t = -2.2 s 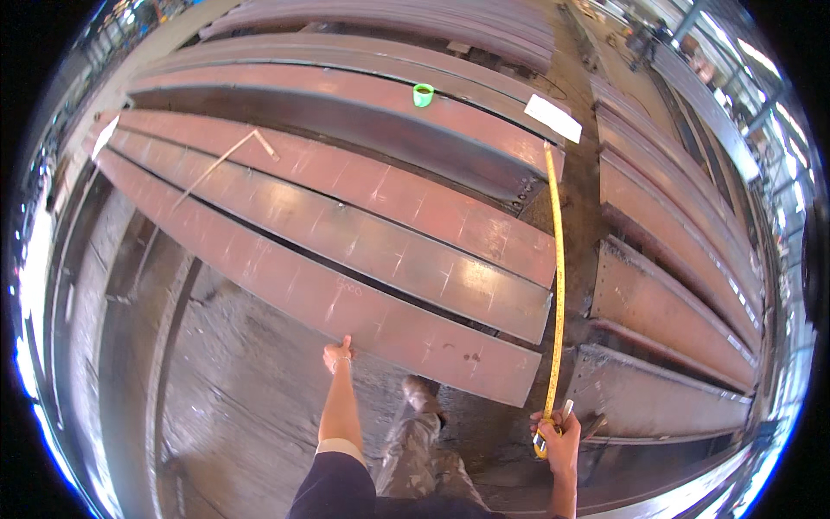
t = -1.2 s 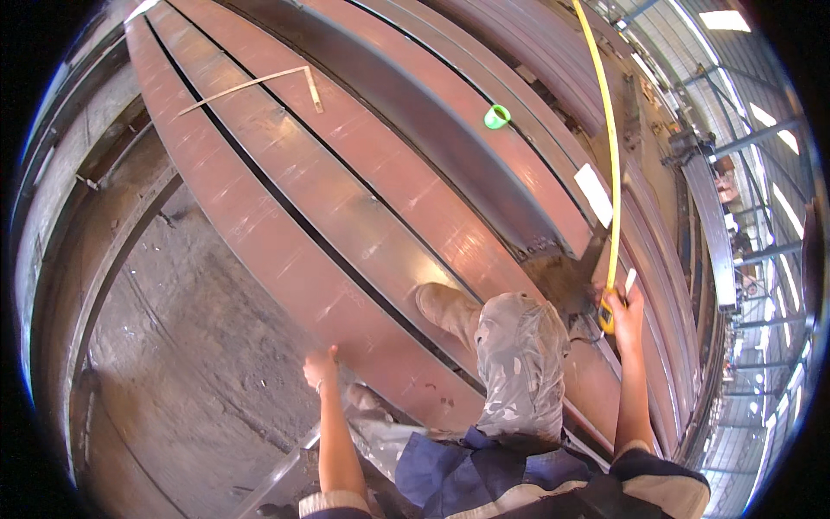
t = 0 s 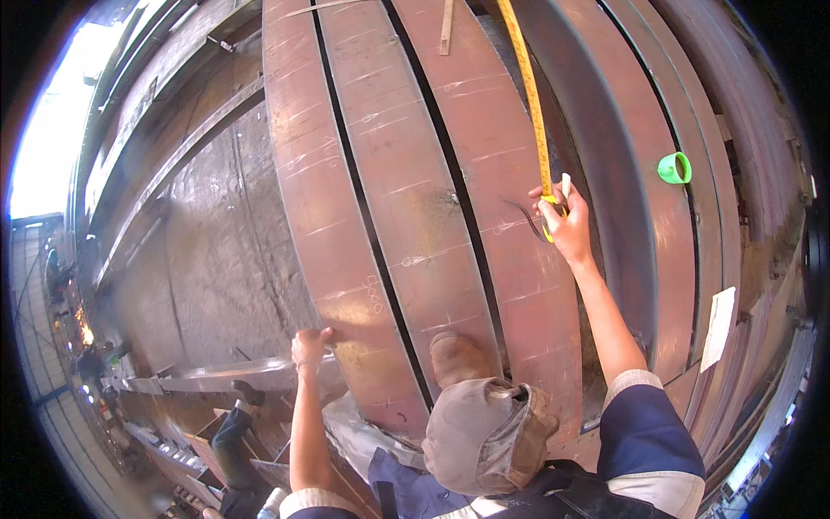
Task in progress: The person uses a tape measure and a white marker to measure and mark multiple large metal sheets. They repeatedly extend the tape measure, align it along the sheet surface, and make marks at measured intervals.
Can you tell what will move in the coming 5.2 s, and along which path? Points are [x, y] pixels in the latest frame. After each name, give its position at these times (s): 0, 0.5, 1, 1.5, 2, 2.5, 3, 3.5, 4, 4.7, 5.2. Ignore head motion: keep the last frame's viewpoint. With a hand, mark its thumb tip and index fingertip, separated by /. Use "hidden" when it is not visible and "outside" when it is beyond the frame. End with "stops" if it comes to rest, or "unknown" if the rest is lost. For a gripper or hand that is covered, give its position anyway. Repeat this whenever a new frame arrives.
yellow tape measure: [551, 218] [552, 171] [530, 163] [320, 257] [312, 306] [285, 346] [326, 321] [353, 295] [339, 299] stops
white chalk marker: [565, 186] [565, 135] [550, 94] [315, 188] [337, 248] [498, 153] [431, 227] [419, 266] [417, 271] [372, 273] [365, 268]
left hand: [330, 330]/[324, 336] [332, 326]/[324, 335] [309, 270]/[295, 281] [347, 307]/[305, 197] [322, 329]/[319, 282] [297, 352]/[294, 333] [329, 321]/[326, 318] [346, 297]/[337, 299] [330, 299]/[323, 303] stops
right hand: [541, 200]/[547, 199] [542, 152]/[541, 149] [517, 116]/[526, 125] [298, 209]/[294, 220] [330, 263]/[337, 264] [473, 159]/[486, 156] [419, 236]/[427, 249] [413, 272]/[420, 282] [403, 261]/[411, 279] [361, 280]/[366, 285] [355, 277]/[361, 282]

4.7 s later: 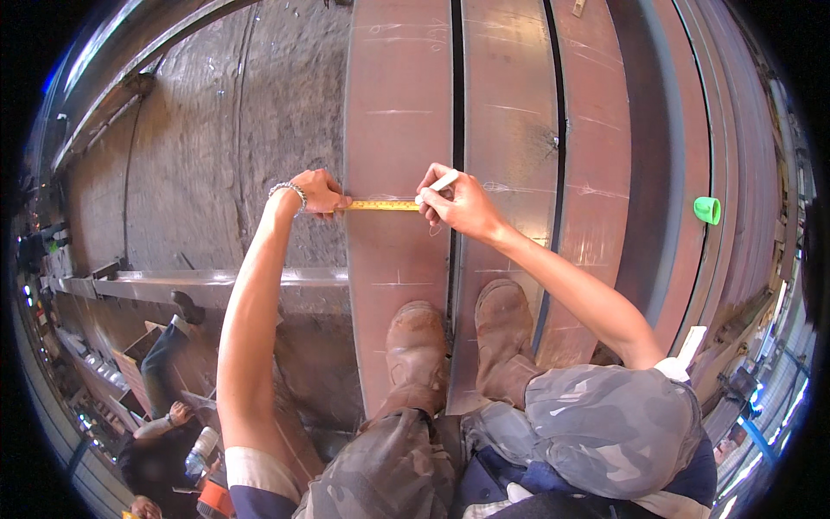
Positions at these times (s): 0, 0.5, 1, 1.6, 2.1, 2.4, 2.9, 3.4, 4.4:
white chalk marker: [440, 184] [425, 177] [420, 181] [415, 178] [430, 144] [466, 160] [512, 159] [509, 168] [453, 183]
right hand: [423, 189]/[425, 197] [408, 184]/[412, 192] [403, 190]/[409, 195] [401, 189]/[406, 195] [411, 144]/[417, 146] [446, 156]/[446, 159] [495, 152]/[493, 156] [490, 162]/[489, 167] [438, 185]/[441, 193]

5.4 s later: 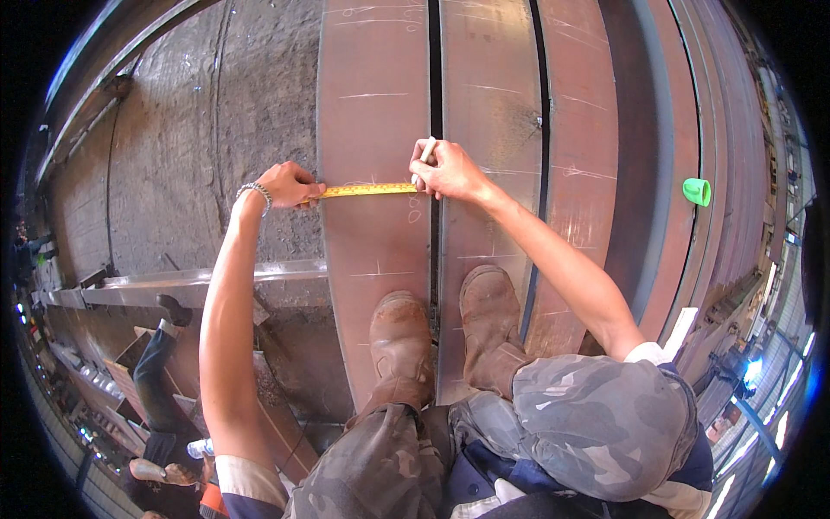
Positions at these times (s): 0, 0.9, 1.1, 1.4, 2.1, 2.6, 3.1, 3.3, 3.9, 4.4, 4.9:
yellow tape measure: [336, 192] [336, 191] [337, 190] [337, 191] [335, 191] [334, 190] [340, 189] [299, 184] [405, 234] [512, 198] [520, 181]
white chalk marker: [425, 154] [432, 126] [442, 116] [413, 134] [348, 158] [341, 156] [388, 119] [436, 111] hidden hidden hidden
left hand: [326, 188]/[312, 196] [326, 186]/[313, 197] [325, 187]/[312, 197] [326, 187]/[313, 196] [329, 189]/[317, 195] [329, 188]/[318, 192] [326, 185]/[315, 192] [306, 158]/[313, 167] [390, 212]/[391, 207] [318, 182]/[320, 180] [315, 174]/[313, 168]
right hand: [412, 164]/[416, 172] [412, 130]/[419, 132] [422, 120]/[428, 126] [396, 139]/[398, 147] [334, 169]/[344, 176] [331, 169]/[342, 170] [371, 113]/[374, 131] [404, 103]/[401, 119] [388, 250]/[401, 220] [501, 212]/[494, 186] [513, 194]/[505, 169]

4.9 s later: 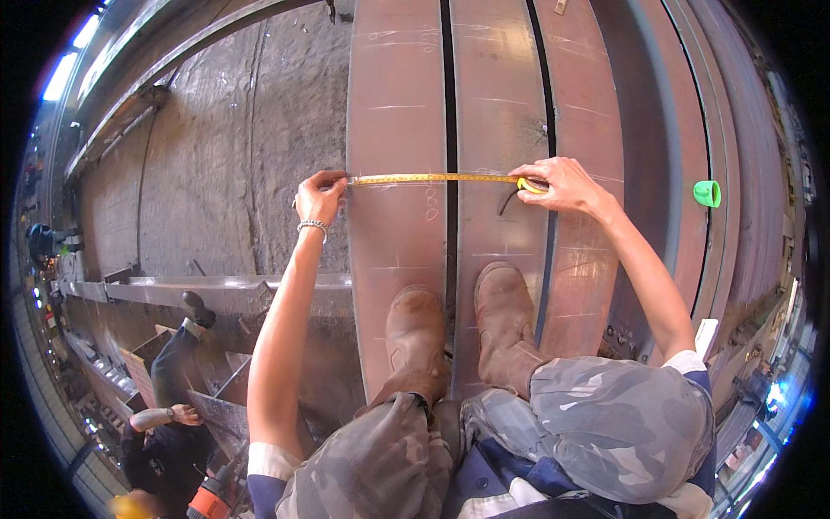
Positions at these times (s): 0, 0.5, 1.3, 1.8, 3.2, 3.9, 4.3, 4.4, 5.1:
yellow tape measure: [530, 186] [530, 188] [529, 192] [529, 195] [390, 201] [374, 182] stops
left hand: [343, 179]/[342, 174] [343, 179]/[342, 175] [343, 181]/[341, 176] [344, 181]/[340, 176] [394, 207]/[394, 196] [382, 190]/[379, 177] stops
right hand: [523, 196]/[516, 175] [522, 199]/[515, 177] [525, 202]/[515, 175] [520, 206]/[517, 176] [558, 194]/[558, 192] [541, 195]/[544, 187] [541, 199]/[542, 187] [541, 199]/[543, 186] [553, 180]/[549, 176]

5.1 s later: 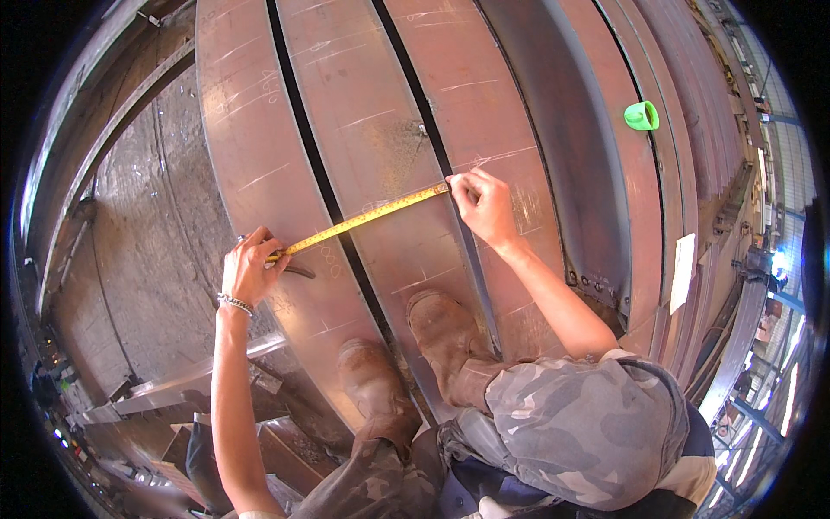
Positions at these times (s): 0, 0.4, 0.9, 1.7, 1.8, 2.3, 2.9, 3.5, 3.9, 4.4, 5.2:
white chalk marker: [471, 195] [429, 170] [425, 177] [414, 179] [414, 179] [412, 180] [405, 182] [418, 180] [417, 180] [425, 156] [446, 164]
right hand: [452, 180]/[448, 176] [416, 169]/[419, 174] [405, 181]/[408, 183] [402, 195]/[409, 192] [401, 194]/[409, 192] [400, 196]/[408, 192] [390, 179]/[398, 172] [399, 193]/[406, 191] [399, 196]/[407, 194] [406, 153]/[415, 151] [431, 180]/[438, 179]

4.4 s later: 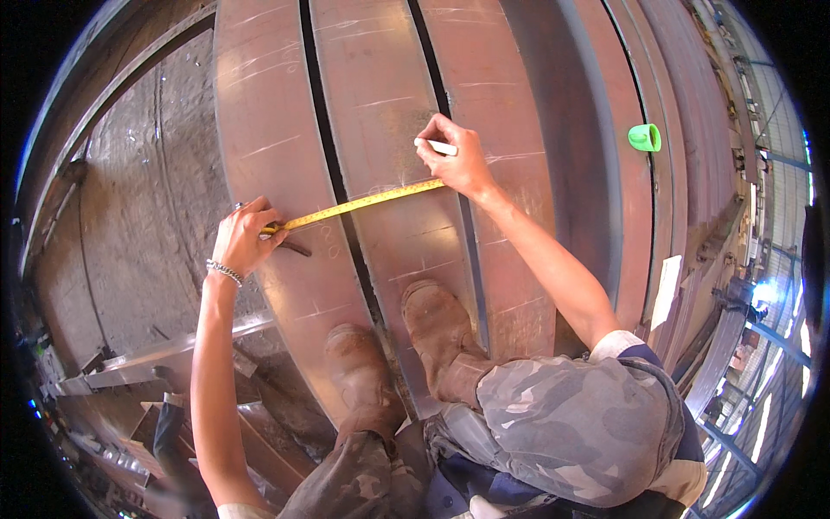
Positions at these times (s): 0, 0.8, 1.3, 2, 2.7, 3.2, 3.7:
white chalk marker: [437, 147] [455, 158] [462, 153] [467, 160] [467, 161] [466, 160] [461, 151]
right hand: [419, 141]/[428, 141] [439, 172]/[446, 172] [439, 165]/[447, 166] [447, 169]/[455, 167] [451, 171]/[458, 169] [447, 168]/[455, 168] [442, 164]/[449, 166]

